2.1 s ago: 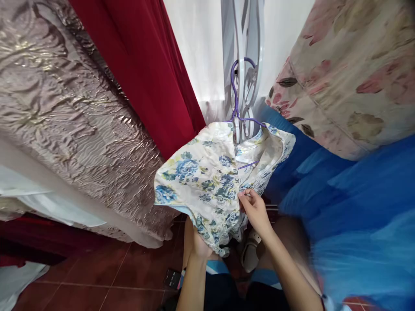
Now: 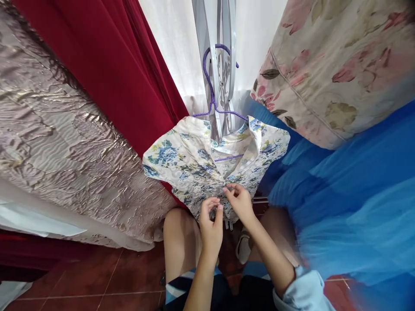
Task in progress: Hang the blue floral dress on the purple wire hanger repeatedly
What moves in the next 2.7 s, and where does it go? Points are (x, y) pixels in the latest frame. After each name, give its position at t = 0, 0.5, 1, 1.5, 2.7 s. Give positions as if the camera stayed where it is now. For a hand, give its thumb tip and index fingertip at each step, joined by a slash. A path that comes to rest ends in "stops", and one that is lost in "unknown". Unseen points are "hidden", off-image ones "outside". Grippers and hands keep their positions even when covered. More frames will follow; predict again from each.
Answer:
left hand: (220, 206)/(217, 200) (216, 212)/(216, 209) (216, 215)/(216, 211) (218, 214)/(219, 211) (227, 216)/(228, 212)
right hand: (225, 189)/(226, 188) (222, 178)/(223, 183) (223, 179)/(224, 182) (222, 179)/(225, 181) (227, 147)/(226, 147)

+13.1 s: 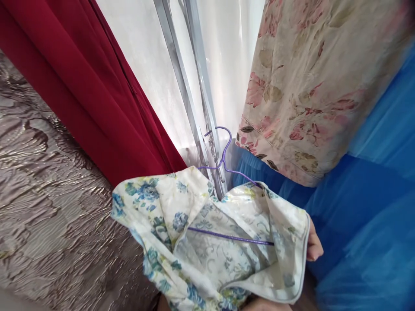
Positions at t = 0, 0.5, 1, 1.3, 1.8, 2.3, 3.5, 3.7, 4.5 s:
blue floral dress: (211, 246) (201, 248) (217, 237) (216, 219) (211, 228) (212, 227) (220, 221) (223, 224) (222, 219)
right hand: (291, 249)/(296, 256) (269, 310)/(256, 297) (255, 268)/(246, 261) (238, 252)/(236, 241) (228, 239)/(230, 247) (230, 249)/(232, 253) (234, 278)/(238, 291) (225, 263)/(229, 275) (229, 197)/(228, 205)

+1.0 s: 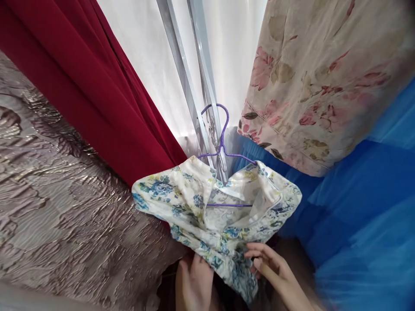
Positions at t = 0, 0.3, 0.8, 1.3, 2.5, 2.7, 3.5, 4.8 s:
blue floral dress: (217, 226) (217, 209) (211, 217) (213, 216) (221, 211) (223, 214) (223, 209) (233, 220)
left hand: (184, 255)/(199, 240) (222, 252)/(215, 239) (211, 253)/(210, 253) (214, 260)/(214, 254) (236, 263)/(237, 273) (232, 268)/(234, 277) (239, 262)/(240, 264) (148, 211)/(145, 217)
right hand: (256, 256)/(247, 249) (239, 240)/(237, 230) (229, 228)/(230, 235) (230, 237)/(232, 241) (235, 265)/(239, 278) (226, 252)/(230, 263) (232, 187)/(231, 195) (242, 258)/(247, 266)

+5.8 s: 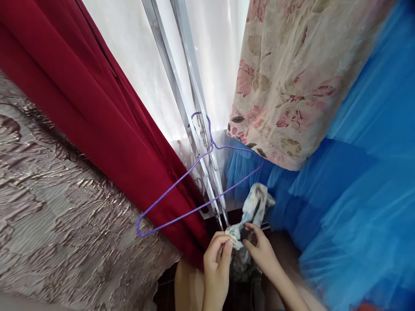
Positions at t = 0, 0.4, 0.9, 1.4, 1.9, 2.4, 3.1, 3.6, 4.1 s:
blue floral dress: (248, 225) (240, 269) (272, 264) (260, 246) (211, 242) (209, 233) (212, 238) (207, 235) (209, 237)
left hand: (231, 241)/(236, 245) (236, 241)/(240, 244) outside/(253, 295) (201, 274)/(209, 269) (145, 209)/(154, 201) (143, 197)/(146, 191) (147, 194)/(149, 185) (129, 205)/(133, 193) (183, 175)/(191, 162)
right hand: (244, 240)/(243, 229) (242, 289)/(232, 268) (275, 234)/(276, 228) (277, 193)/(278, 184) (236, 186)/(230, 190) (233, 194)/(235, 200) (232, 198)/(237, 206) (232, 198)/(236, 205) (234, 211)/(229, 216)

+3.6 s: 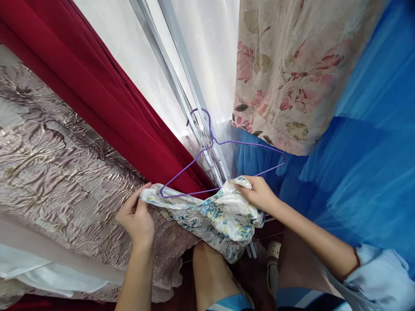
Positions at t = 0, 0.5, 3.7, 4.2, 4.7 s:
blue floral dress: (214, 218) (214, 219) hidden hidden (211, 209)
left hand: (147, 193)/(149, 183) (187, 166)/(194, 154) unknown
right hand: (237, 186)/(241, 192) (239, 197)/(234, 202) unknown

